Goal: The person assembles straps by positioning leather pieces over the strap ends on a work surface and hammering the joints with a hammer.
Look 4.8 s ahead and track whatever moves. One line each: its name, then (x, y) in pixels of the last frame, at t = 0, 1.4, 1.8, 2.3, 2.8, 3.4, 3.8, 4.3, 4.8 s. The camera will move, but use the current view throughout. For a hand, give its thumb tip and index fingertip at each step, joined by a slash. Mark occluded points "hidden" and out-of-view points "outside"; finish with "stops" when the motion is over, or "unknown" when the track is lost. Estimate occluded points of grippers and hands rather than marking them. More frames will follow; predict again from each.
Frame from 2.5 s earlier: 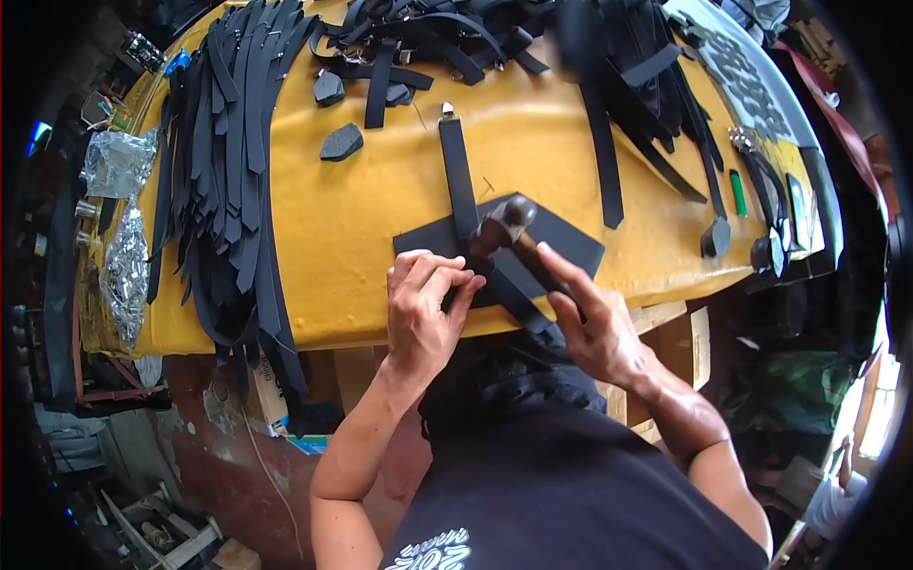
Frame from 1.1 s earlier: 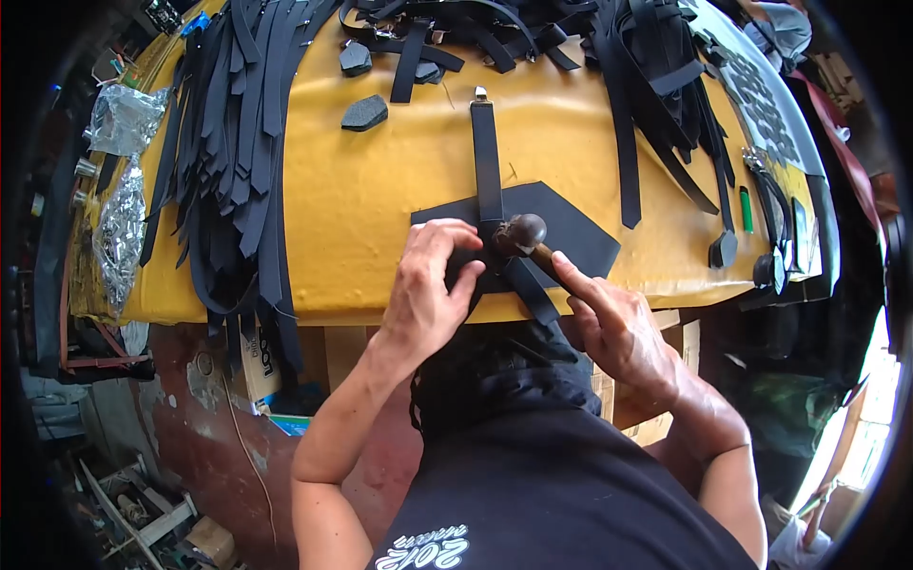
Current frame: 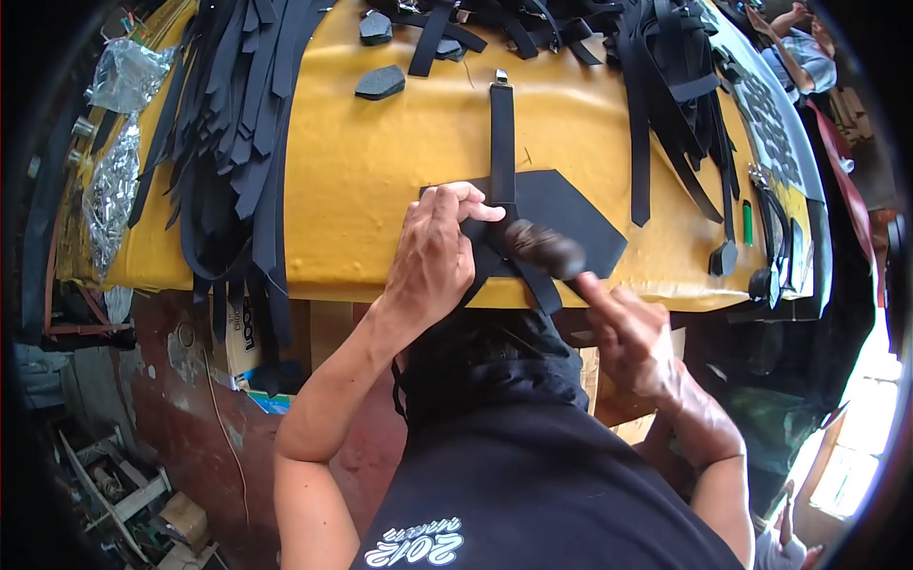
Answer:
ball-peen hammer: (562, 265) (572, 245) (581, 193) (536, 218) (514, 184) (505, 205) (527, 189) (556, 192) (522, 219)
left hand: (453, 232)/(472, 198) (500, 283)/(505, 253) (518, 291)/(507, 247) (515, 297)/(505, 248) (523, 299)/(505, 246) (520, 301)/(505, 248) (523, 303)/(506, 251) (518, 305)/(506, 251) (516, 303)/(506, 250)
right hand: (589, 319)/(568, 272) (606, 295)/(588, 238) (620, 262)/(607, 204) (594, 265)/(564, 216) (589, 235)/(542, 185) (588, 246)/(538, 202) (589, 249)/(547, 205) (605, 254)/(571, 198) (596, 255)/(556, 214)

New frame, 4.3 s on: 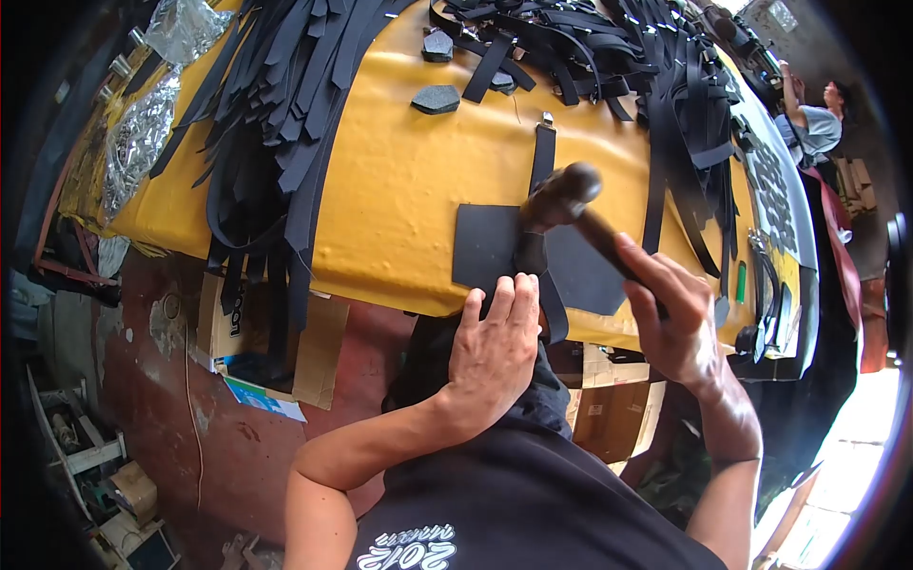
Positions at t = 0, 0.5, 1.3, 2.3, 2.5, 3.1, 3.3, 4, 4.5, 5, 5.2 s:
ball-peen hammer: (593, 228) (555, 248) (594, 277) (594, 289) (567, 285) (589, 258) (624, 242) (609, 247) stops
joined black Y-shaped straps with clip: (531, 254) (530, 262) (530, 259) (531, 263) (533, 268) (537, 259) (533, 260) (551, 290) (770, 382) (803, 453) (780, 401)
left hand: (530, 330)/(528, 277) (528, 327)/(529, 276) (512, 297)/(545, 169) (510, 301)/(535, 169) (506, 303)/(534, 171) (512, 301)/(525, 164) (506, 299)/(531, 218) (521, 308)/(528, 280) (676, 426)/(688, 412) (738, 463)/(745, 462) (706, 431)/(715, 415)
right hand: (621, 289)/(604, 235) (612, 290)/(585, 248) (626, 332)/(624, 283) (599, 342)/(597, 303) (598, 340)/(591, 296) (607, 316)/(615, 265) (626, 287)/(643, 248) (589, 309)/(602, 286) (806, 394)/(820, 374) unknown

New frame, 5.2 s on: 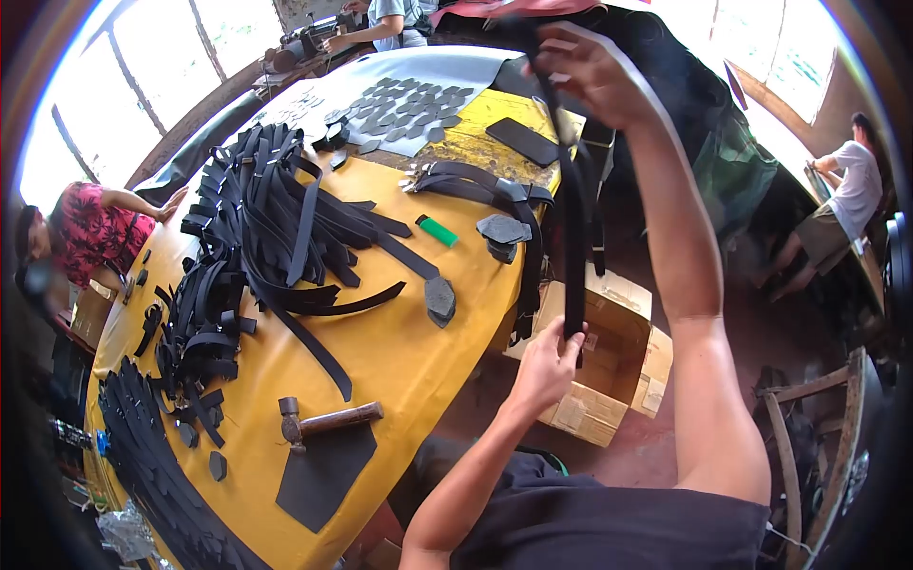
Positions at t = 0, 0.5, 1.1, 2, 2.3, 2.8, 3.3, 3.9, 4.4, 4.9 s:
ball-peen hammer: (322, 422) (322, 422) (322, 422) (322, 422) (322, 422) (322, 422) (322, 422) (306, 417) (291, 388) (294, 388)
joined black Y-shaped straps with clip: (575, 228) (519, 179) (474, 172) hidden hidden hidden hidden hidden hidden hidden
small hexagonal leather patch: (217, 466) (217, 466) (217, 466) (217, 466) (217, 466) (216, 460) (217, 462) (238, 478) (306, 474) (316, 479)
left hand: (577, 339)/(570, 313) (523, 389)/(498, 359) (498, 433)/(482, 413) (227, 491)/(219, 483) (215, 464)/(206, 464) (218, 464)/(206, 463) (221, 472)/(214, 475) (245, 483)/(228, 483) (318, 484)/(287, 467) (337, 491)/(302, 467)
right hand: (538, 58)/(526, 40) (482, 157)/(477, 147) (432, 167)/(423, 129) (235, 329)/(239, 331) (251, 307)/(267, 315) (254, 318)/(267, 324) (257, 323)/(269, 329) (311, 428)/(292, 410) (294, 398)/(279, 381) (296, 399)/(280, 380)

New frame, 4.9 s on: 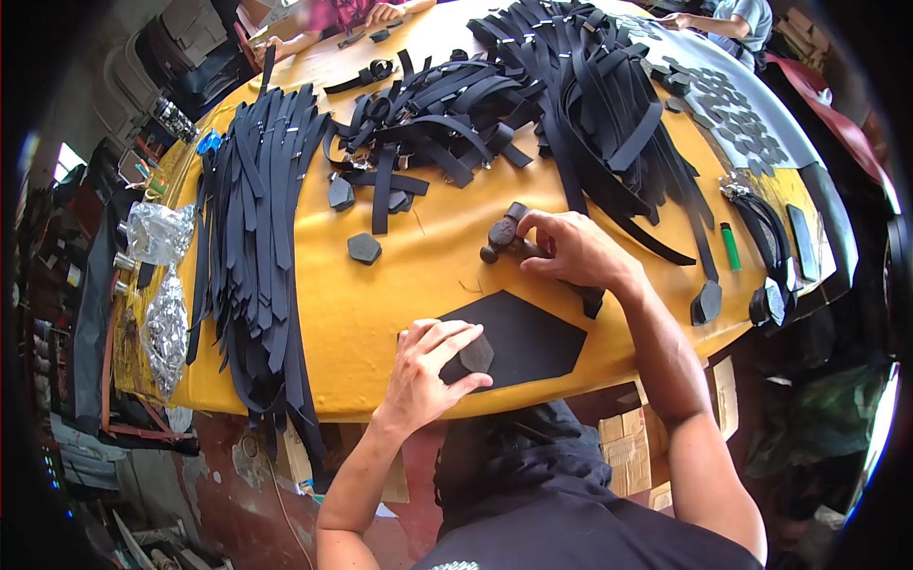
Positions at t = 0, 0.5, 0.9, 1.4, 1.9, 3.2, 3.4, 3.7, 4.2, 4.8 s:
long black strap: (573, 192) (573, 192) (584, 229) (585, 141) outside (728, 395) (781, 308) (615, 305) (600, 313) (602, 316)
left hand: (487, 381)/(477, 333) (491, 389)/(468, 326) (483, 380)/(456, 325) (472, 369)/(448, 327) (469, 363)/(448, 328) (592, 458)/(592, 419) (480, 475)/(489, 439) (255, 339)/(252, 331) (196, 354)/(190, 349) (208, 342)/(191, 332)
right hand: (529, 266)/(526, 234) (547, 216)/(557, 203) (577, 213)/(584, 182) (626, 162)/(599, 146) unknown

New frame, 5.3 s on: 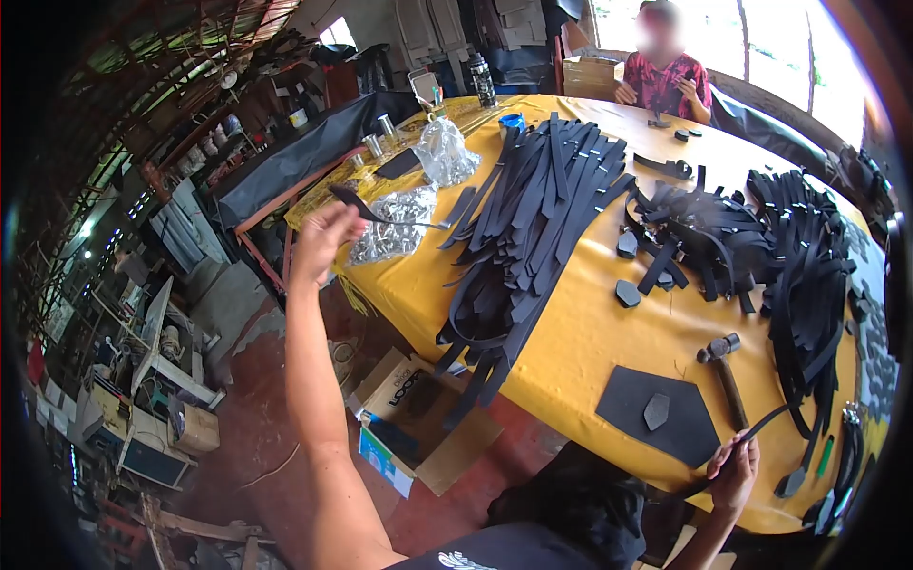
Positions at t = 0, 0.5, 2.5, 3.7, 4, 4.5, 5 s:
long black strap: (745, 437) (740, 445) hidden (689, 426) (691, 424) (686, 429) (673, 431)
long black strap: (368, 212) (247, 296) hidden (640, 411) (650, 404) stops
left hand: (348, 207)/(357, 208) (135, 141)/(153, 125) unknown

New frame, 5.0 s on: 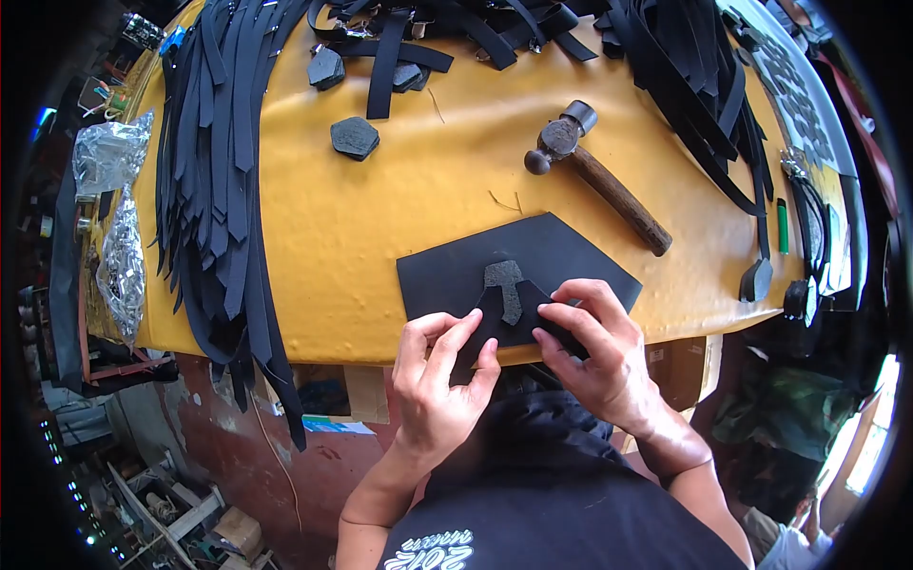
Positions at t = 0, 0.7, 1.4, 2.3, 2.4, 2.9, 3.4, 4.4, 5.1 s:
long black strap: (548, 316) (541, 322) (538, 323) (534, 323) (534, 324) (530, 321) (531, 322) (534, 328) (525, 329)
long black strap: (484, 322) (487, 329) (493, 331) (494, 330) (495, 330) (494, 319) (493, 316) (500, 321) (503, 323)
left hand: (489, 342)/(478, 311) (492, 351)/(489, 317) (492, 349)/(491, 318) (495, 348)/(493, 317) (495, 348)/(494, 315) (493, 349)/(500, 314) stops
right hand: (540, 337)/(546, 310) (531, 344)/(532, 313) (531, 345)/(528, 312) (533, 343)/(525, 312) (534, 343)/(525, 312) (536, 343)/(522, 313) (536, 343)/(524, 314) stops

